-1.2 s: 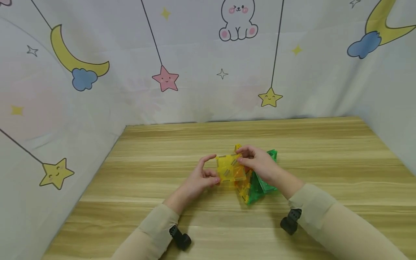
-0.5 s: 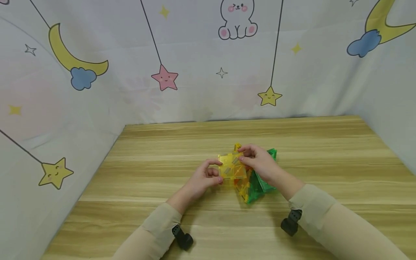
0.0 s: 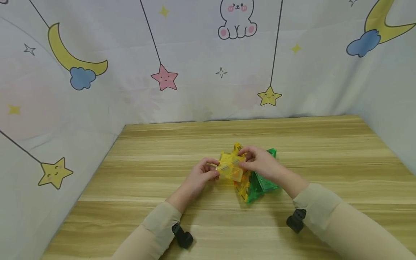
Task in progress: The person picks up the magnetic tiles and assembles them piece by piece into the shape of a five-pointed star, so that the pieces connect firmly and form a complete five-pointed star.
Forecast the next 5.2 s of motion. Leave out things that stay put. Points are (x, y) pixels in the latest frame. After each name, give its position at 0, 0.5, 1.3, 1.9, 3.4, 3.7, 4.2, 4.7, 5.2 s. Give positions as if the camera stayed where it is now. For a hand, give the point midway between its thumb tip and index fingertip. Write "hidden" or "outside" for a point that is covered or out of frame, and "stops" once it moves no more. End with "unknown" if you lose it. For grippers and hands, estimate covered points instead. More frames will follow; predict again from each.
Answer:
yellow and green magnetic tile star: (253, 178) (253, 178) (253, 178) (253, 178) (248, 175) (247, 176) (245, 177) stops
right hand: (234, 159) (236, 165) (240, 168) (247, 166) (257, 179) (256, 181) (253, 186) (252, 188) (266, 164)

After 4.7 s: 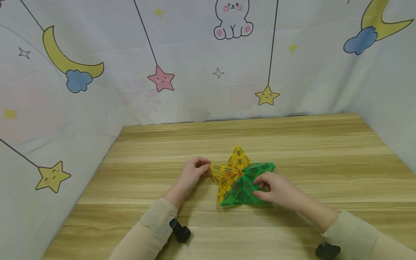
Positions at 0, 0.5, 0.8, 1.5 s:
right hand: (250, 188) (264, 164) stops

